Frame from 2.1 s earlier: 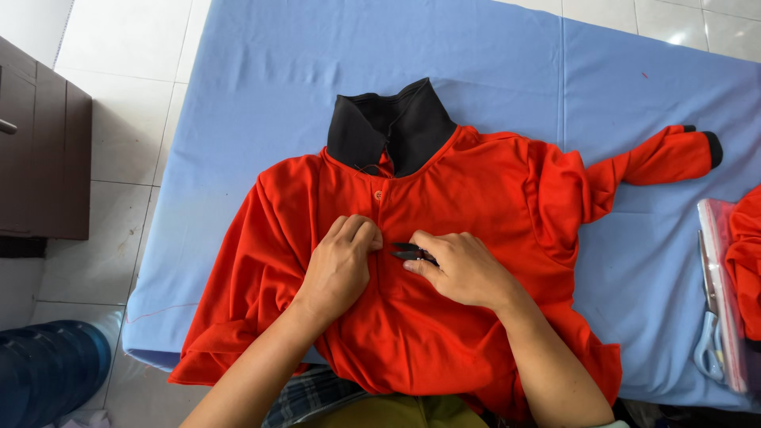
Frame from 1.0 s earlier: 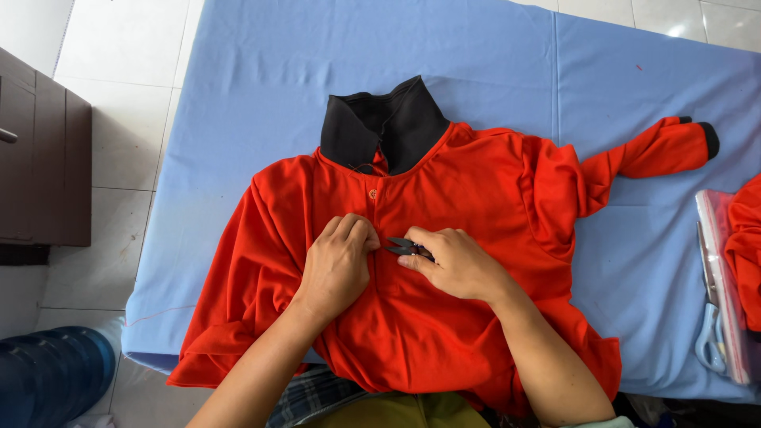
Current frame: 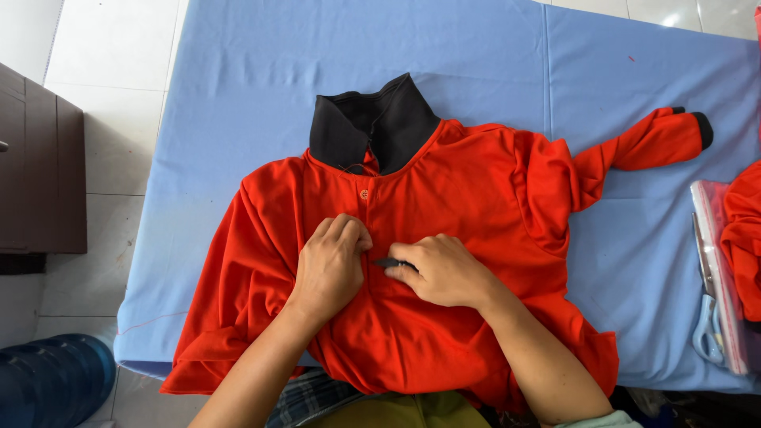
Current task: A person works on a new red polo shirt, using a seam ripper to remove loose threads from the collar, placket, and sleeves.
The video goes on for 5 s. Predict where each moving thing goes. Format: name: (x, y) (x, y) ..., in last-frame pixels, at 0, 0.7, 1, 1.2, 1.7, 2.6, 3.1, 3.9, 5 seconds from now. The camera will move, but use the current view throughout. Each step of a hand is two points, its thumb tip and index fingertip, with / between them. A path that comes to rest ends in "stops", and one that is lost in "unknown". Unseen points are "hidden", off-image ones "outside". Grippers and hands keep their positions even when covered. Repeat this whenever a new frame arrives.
black thread snips: (392, 263) (430, 212) (430, 213) (432, 214) (431, 212) (460, 176) (462, 181) (480, 179) (435, 211)
left hand: (364, 243)/(365, 255) (380, 261)/(372, 270) (348, 256)/(349, 263) (243, 254)/(268, 272) (137, 276)/(116, 275) (404, 233)/(408, 235) (411, 235)/(410, 229) (407, 209)/(412, 209) (407, 206)/(409, 212)
right hand: (389, 277)/(408, 283) (421, 232)/(428, 241) (421, 229)/(427, 240) (423, 229)/(429, 240) (416, 224)/(444, 235) (432, 179)/(423, 176) (432, 190)/(432, 192) (443, 188)/(445, 189) (440, 227)/(445, 229)

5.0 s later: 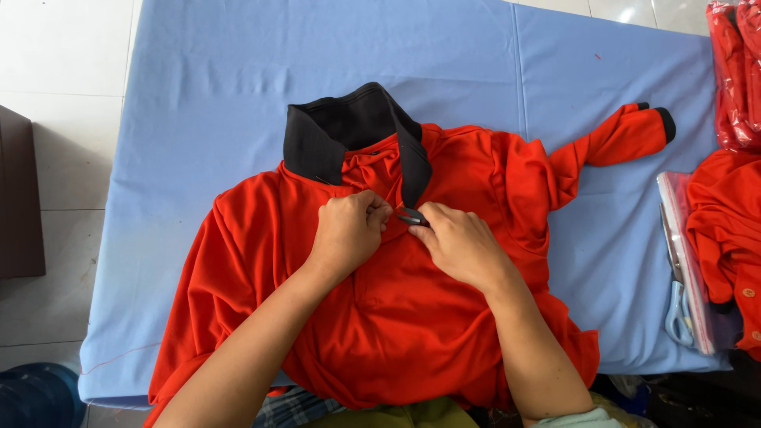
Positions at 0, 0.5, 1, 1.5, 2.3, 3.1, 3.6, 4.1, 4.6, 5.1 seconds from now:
black thread snips: (413, 218) (409, 212) (411, 216) (409, 225) (406, 218) (421, 208) (463, 206) (461, 204) (448, 229) (442, 235)
left hand: (384, 214)/(387, 220) (388, 217)/(388, 222) (384, 228)/(386, 232) (387, 230)/(380, 233) (381, 228)/(378, 234) (228, 146)/(238, 169) (240, 148)/(237, 129) (415, 239)/(406, 242) (412, 231)/(404, 236) (414, 232)/(402, 237)
right hand: (419, 235)/(424, 235) (414, 226)/(421, 234) (419, 229)/(424, 235) (415, 240)/(423, 247) (412, 234)/(416, 235) (403, 216)/(410, 216) (440, 220)/(446, 228) (440, 220)/(437, 218) (446, 254)/(454, 246) (441, 256)/(450, 253)

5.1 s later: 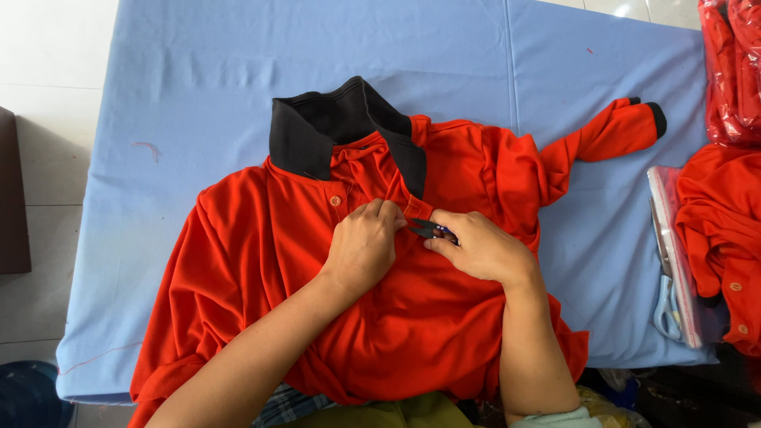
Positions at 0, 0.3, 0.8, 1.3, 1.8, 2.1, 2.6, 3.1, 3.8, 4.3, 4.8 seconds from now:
black thread snips: (433, 229) (431, 224) (439, 214) (449, 204) (434, 216) (422, 239) (419, 256) (417, 254) (402, 218) (393, 218) (395, 216)
left hand: (404, 227)/(392, 232) (406, 229)/(394, 232) (389, 226)/(389, 231) (345, 240)/(344, 249) (391, 252)/(387, 253) (392, 254)/(383, 256) (388, 252)/(384, 256) (346, 209)/(353, 212) unknown
right hand: (431, 251)/(441, 248) (431, 247)/(440, 244) (426, 231)/(434, 229) (429, 234)/(446, 232) (419, 235)/(430, 220) (422, 269)/(422, 248) (414, 276)/(414, 271) (417, 272)/(410, 269) (392, 232)/(388, 232) stops

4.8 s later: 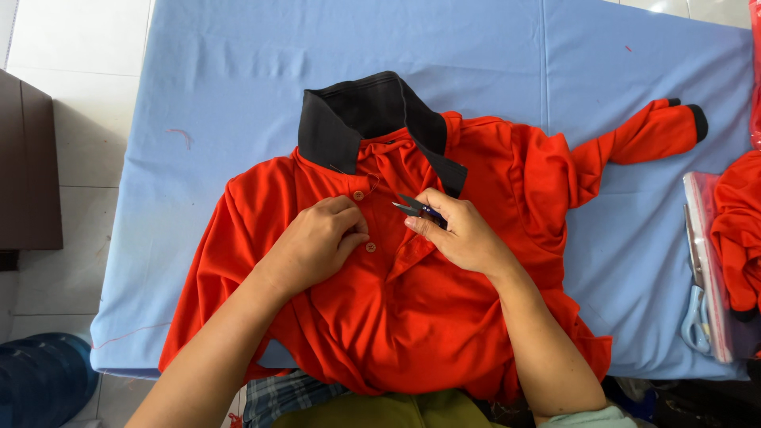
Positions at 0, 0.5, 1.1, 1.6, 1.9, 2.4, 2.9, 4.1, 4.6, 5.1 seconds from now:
black thread snips: (420, 210) (417, 211) (407, 239) (397, 246) (394, 245) (391, 248) (385, 202) (408, 183) (399, 184) (378, 188)
left hand: (367, 241)/(362, 241) (364, 252)/(364, 249) (375, 244)/(366, 245) (378, 244)/(369, 244) (378, 242)/(369, 243) (370, 223)/(366, 225) (333, 174)/(341, 180) (42, 146)/outside (347, 179)/(343, 183) (349, 181)/(343, 188)
right hand: (413, 227)/(413, 229) (412, 227)/(410, 228) (394, 259)/(404, 254) (389, 262)/(403, 260) (387, 262)/(402, 261) (383, 262)/(398, 262) (376, 215)/(388, 214) (393, 188)/(399, 205) (384, 193)/(394, 203) (365, 202)/(381, 200)

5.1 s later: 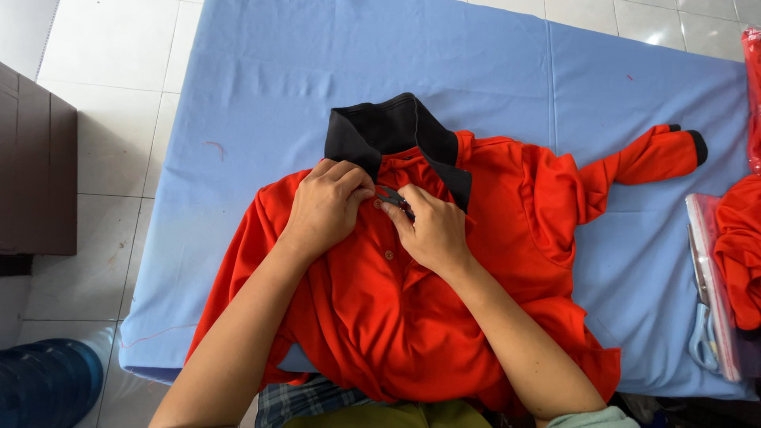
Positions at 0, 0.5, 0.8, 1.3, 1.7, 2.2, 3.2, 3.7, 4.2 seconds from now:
red polo shirt with black collar: (408, 262) (407, 263) (408, 262) (408, 262) (410, 259) (408, 261) (419, 261) (431, 209) (445, 212)
black thread snips: (397, 200) (398, 197) (452, 203) (429, 183) (401, 210) (395, 213) (462, 210) (591, 122) (563, 308)
left hand: (371, 193)/(364, 199) (363, 191)/(364, 195) (197, 141)/(190, 132) (385, 212)/(384, 212) (378, 201)/(379, 201) (373, 192)/(374, 192) (368, 234)/(383, 181) (285, 5)/outside (301, 213)/(314, 222)
right hand: (385, 213)/(399, 212) (390, 203)/(397, 210) (445, 176)/(435, 192) (423, 191)/(419, 202) (398, 224)/(408, 224) (391, 224)/(400, 225) (459, 266)/(443, 218) (570, 126)/(563, 125) (567, 283)/(572, 280)

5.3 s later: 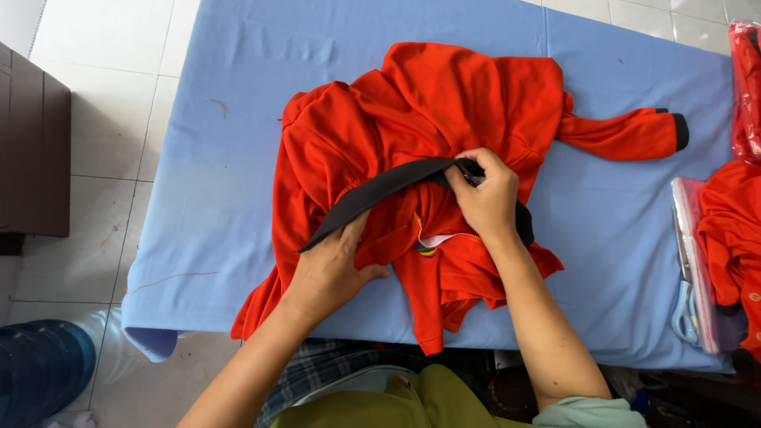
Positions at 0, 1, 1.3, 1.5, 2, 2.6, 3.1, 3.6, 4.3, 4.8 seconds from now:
red polo shirt with black collar: (416, 184) (408, 186) (408, 186) (406, 188) stops
black thread snips: (470, 174) (443, 259) (443, 260) (443, 260) (395, 265) (387, 264) (397, 262) (358, 273) (347, 277) (338, 278)
left hand: (391, 279)/(371, 207) (380, 265)/(377, 268) (370, 267)/(367, 270) (378, 266)/(376, 262) (372, 264)/(363, 270) (371, 265)/(364, 271) (327, 264)/(334, 270) (321, 279)/(324, 278) (315, 279)/(315, 286) (321, 276)/(319, 284)
right hand: (455, 174)/(462, 164) (416, 254)/(413, 252) (416, 254)/(412, 252) (414, 256)/(411, 252) (395, 278)/(402, 268) (389, 276)/(400, 277) (396, 275)/(404, 274) (356, 287)/(366, 277) (347, 286)/(357, 281) (345, 289)/(354, 286)

